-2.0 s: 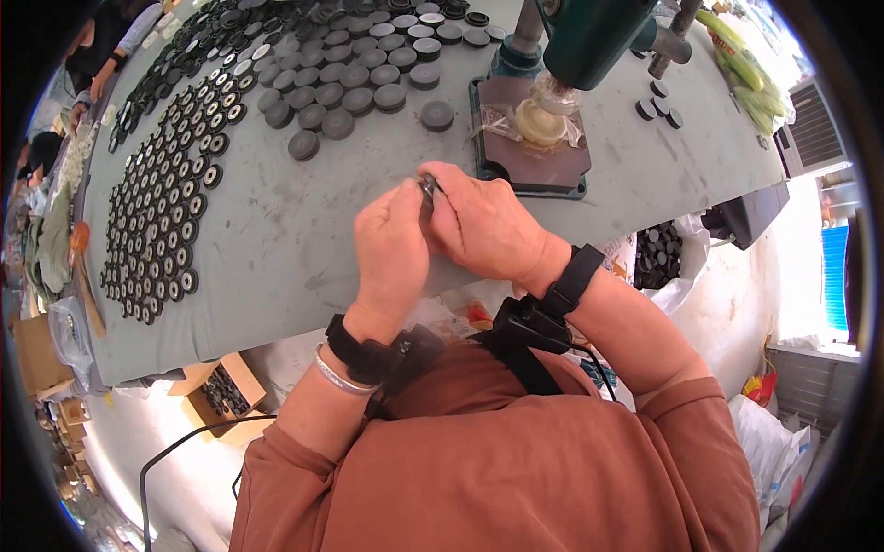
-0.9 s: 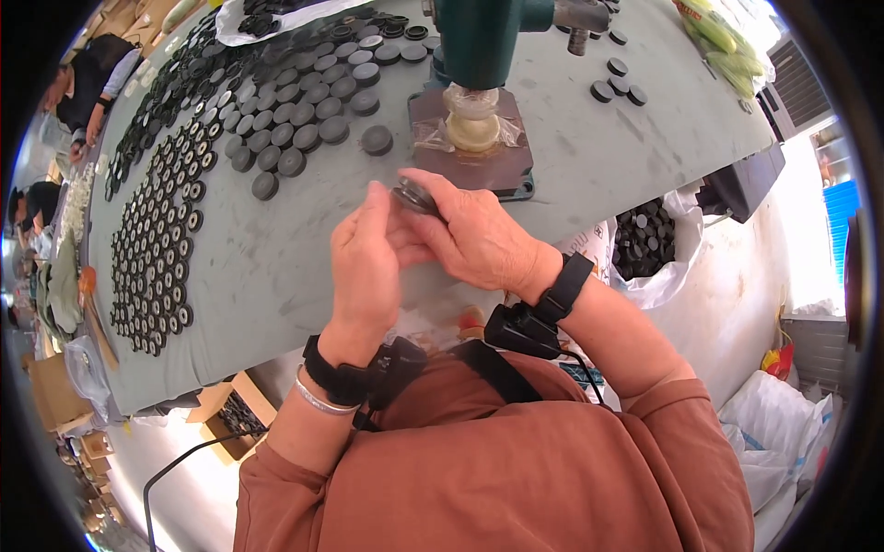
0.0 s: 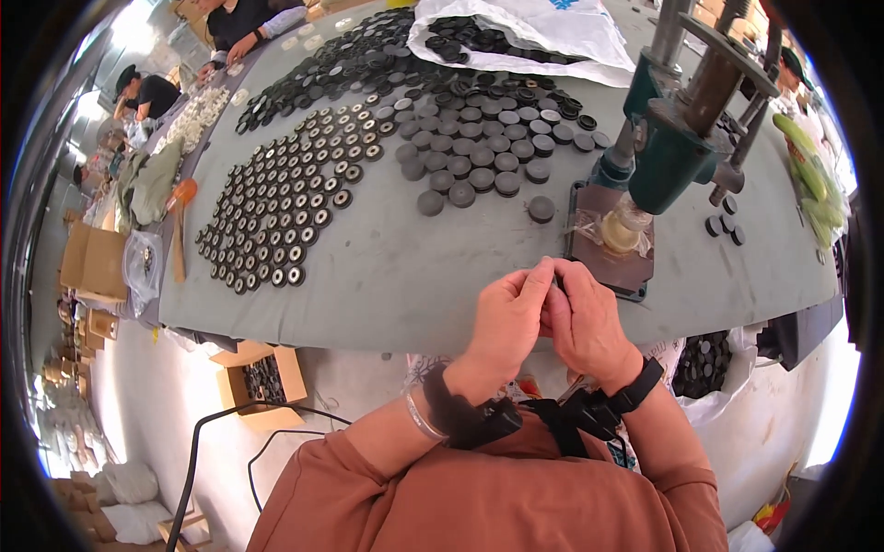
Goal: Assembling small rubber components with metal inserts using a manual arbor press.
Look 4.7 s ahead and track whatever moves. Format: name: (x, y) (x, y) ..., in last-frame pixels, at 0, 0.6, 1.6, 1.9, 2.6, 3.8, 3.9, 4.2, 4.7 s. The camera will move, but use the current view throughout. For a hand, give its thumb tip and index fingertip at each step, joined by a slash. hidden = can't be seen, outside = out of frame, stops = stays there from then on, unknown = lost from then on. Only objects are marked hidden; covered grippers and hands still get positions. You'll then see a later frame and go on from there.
black wheel with metal bearing: (557, 282) (478, 262) (460, 258) (455, 257) (459, 254) (464, 259) (463, 259) (464, 251) (483, 301)
black round cap: (561, 280) (482, 260) (492, 244) (490, 244) (487, 241) (471, 253) (470, 253) (467, 243) (481, 291)
left hand: (540, 263)/(563, 287) (469, 254)/(490, 288) (445, 245)/(464, 247) (435, 245)/(454, 246) (450, 249)/(460, 248) (448, 248)/(468, 254) (447, 248)/(468, 254) (458, 243)/(473, 251) (467, 314)/(473, 273)
right hand: (548, 294)/(548, 266) (481, 271)/(479, 257) (501, 225)/(492, 251) (503, 225)/(489, 251) (499, 229)/(487, 249) (483, 270)/(477, 245) (483, 271)/(476, 246) (484, 272)/(472, 247) (493, 307)/(488, 271)

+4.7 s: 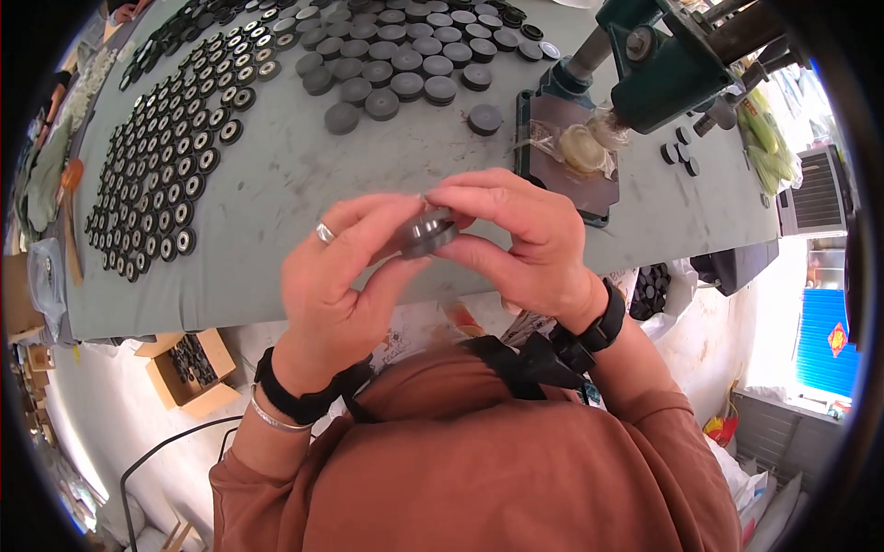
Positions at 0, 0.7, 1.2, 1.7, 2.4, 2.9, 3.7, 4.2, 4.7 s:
black wheel with metal bearing: (430, 239) (442, 268) (448, 294) (465, 268) (548, 242) (575, 244) (561, 143) (564, 136) (558, 132)
black round cap: (425, 225) (441, 256) (447, 282) (466, 258) (550, 231) (577, 237) (563, 138) (566, 131) (560, 127)
press lever with red knob: (746, 83) (746, 83) (746, 83) (746, 83) (746, 83) (746, 83) (746, 83) (775, 115) (801, 151)
left hand: (408, 257)/(414, 202) (422, 277)/(428, 232) (420, 302)/(432, 268) (441, 277)/(455, 259) (523, 263)/(523, 203) (557, 257)/(569, 233) (570, 159)/(555, 135) (578, 159)/(557, 135) (561, 152)/(548, 124)
right hand: (443, 245)/(435, 196) (460, 269)/(447, 227) (464, 305)/(464, 272) (478, 288)/(480, 286) (560, 258)/(575, 228) (580, 260)/(586, 238) (676, 154)/(662, 153) unknown

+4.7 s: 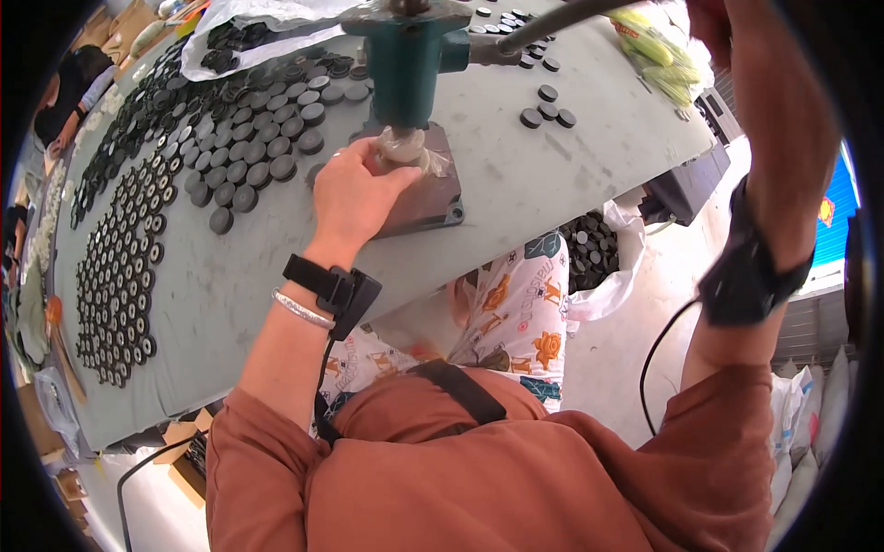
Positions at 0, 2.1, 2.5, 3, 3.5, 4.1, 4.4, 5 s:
black wheel with metal bearing: (398, 155) (352, 154) (327, 134) (346, 111) (366, 147) (409, 162) (402, 155) (402, 153)
black round cap: (398, 149) (352, 148) (331, 132) (346, 107) (366, 143) (410, 157) (402, 150) (403, 149)
press lever with red knob: (566, 17) hidden (537, 26) (551, 18) (538, 35) (517, 41) (511, 46) (614, 96)
left hand: (403, 172)/(384, 153) (345, 178)/(341, 171) (306, 172)/(293, 152) (344, 125)/(321, 108) (353, 159)/(356, 138) (410, 178)/(382, 157) (405, 163)/(356, 119) (406, 160)/(355, 116)

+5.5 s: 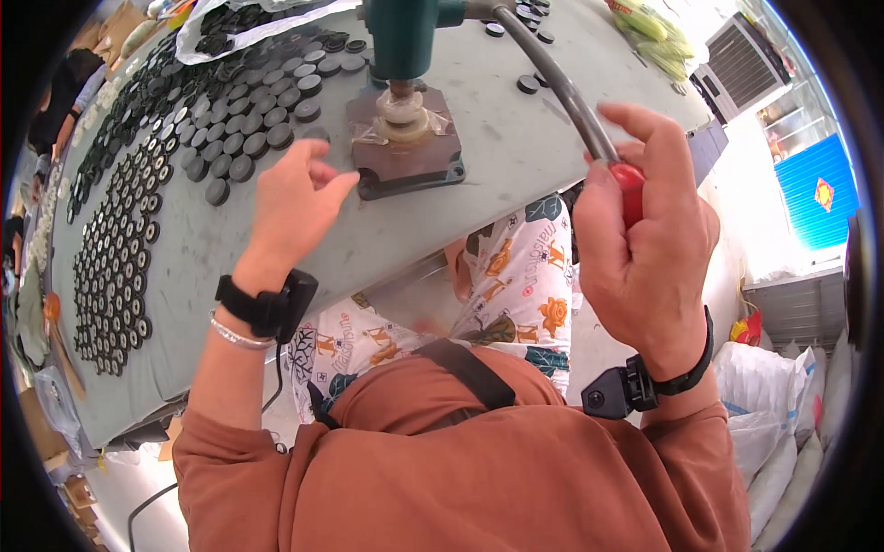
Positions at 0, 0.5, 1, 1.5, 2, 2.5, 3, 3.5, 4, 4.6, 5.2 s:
black wheel with metal bearing: (402, 119) (402, 119) (402, 119) (401, 112) (342, 145) (340, 202) (322, 232) (296, 257) (276, 235) (260, 218) (256, 208)
black round cap: (402, 115) (402, 115) (402, 115) (402, 107) (339, 143) (333, 199) (318, 232) (291, 255) (271, 234) (264, 218) (257, 205)
press lever with red knob: (559, 86) (545, 81) (549, 77) outside outside outside outside outside outside outside hidden
left hand: (351, 176)/(323, 146) (354, 229)/(336, 197) (359, 226)/(340, 199) (410, 137)/(382, 112) (333, 158)/(354, 150) (329, 232)/(353, 168) (342, 256)/(326, 209) (307, 274)/(294, 246) (299, 252)/(281, 224) (261, 222)/(273, 216) (251, 204)/(276, 224)
right hand: (601, 173)/(596, 142) (586, 198)/(582, 154) (606, 198)/(590, 158) unknown

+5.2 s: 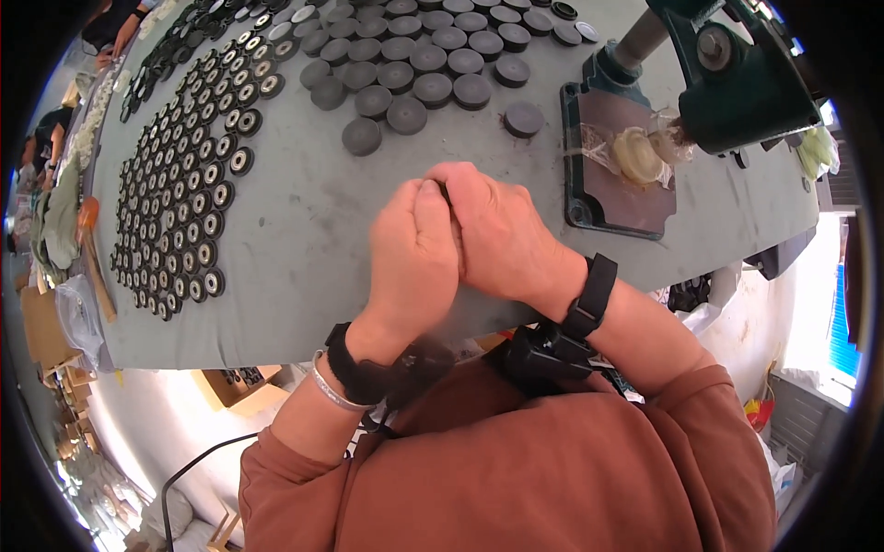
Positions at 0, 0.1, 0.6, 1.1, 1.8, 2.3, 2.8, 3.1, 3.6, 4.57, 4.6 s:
black wheel with metal bearing: (439, 192) (440, 190) (445, 186) (440, 184) (434, 181) (424, 183) (443, 173) (443, 185) (433, 197) (426, 361) (430, 366)
black round cap: (443, 190) (444, 189) (449, 183) (447, 165) (444, 140) (476, 167) (479, 171) (479, 183) hidden hidden hidden
left hand: (427, 179)/(453, 216) (423, 182)/(449, 218) (428, 177)/(450, 202) (432, 161)/(467, 201) (428, 177)/(442, 182) (386, 170)/(443, 163) (428, 192)/(431, 152) (423, 204)/(425, 165) (431, 222)/(429, 167) (454, 368)/(440, 325) (459, 372)/(445, 328)
right hand: (431, 225)/(432, 181) (433, 222)/(434, 178) (443, 206)/(441, 178) (438, 198)/(447, 177) (455, 147)/(445, 156) (483, 149)/(454, 158) (441, 173)/(438, 176) (456, 204)/(447, 170) (464, 198)/(441, 175) (438, 366)/(407, 334) (439, 369)/(405, 337)

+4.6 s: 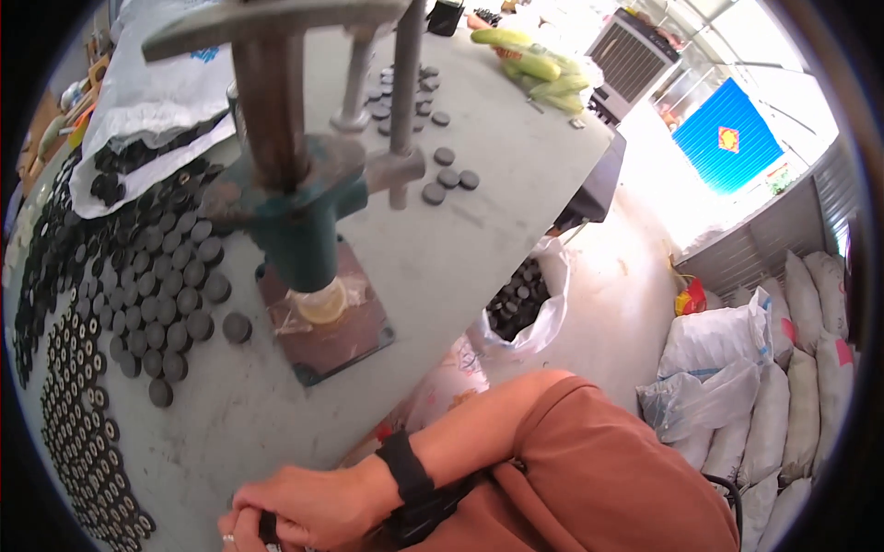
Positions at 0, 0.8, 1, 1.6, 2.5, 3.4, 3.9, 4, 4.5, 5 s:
black wheel with metal bearing: (268, 527) hidden hidden (244, 437) (234, 438) (244, 436) (239, 444) (244, 444) stops
left hand: (286, 524)/(257, 502) (225, 469)/(240, 459) (243, 468)/(247, 452) (256, 435)/(228, 412) (200, 437)/(241, 413) (240, 441)/(244, 411) (213, 445)/(247, 427) (212, 442)/(254, 427) (222, 445)/(257, 426) (237, 454)/(244, 417)
right hand: (278, 526)/(246, 515) (249, 488)/(217, 459) (256, 487)/(231, 459) (240, 431)/(235, 416) (253, 435)/(249, 427) (270, 452)/(274, 436) (263, 458)/(263, 437) (264, 439)/(267, 426) (268, 432)/(261, 426) (274, 450)/(254, 430)

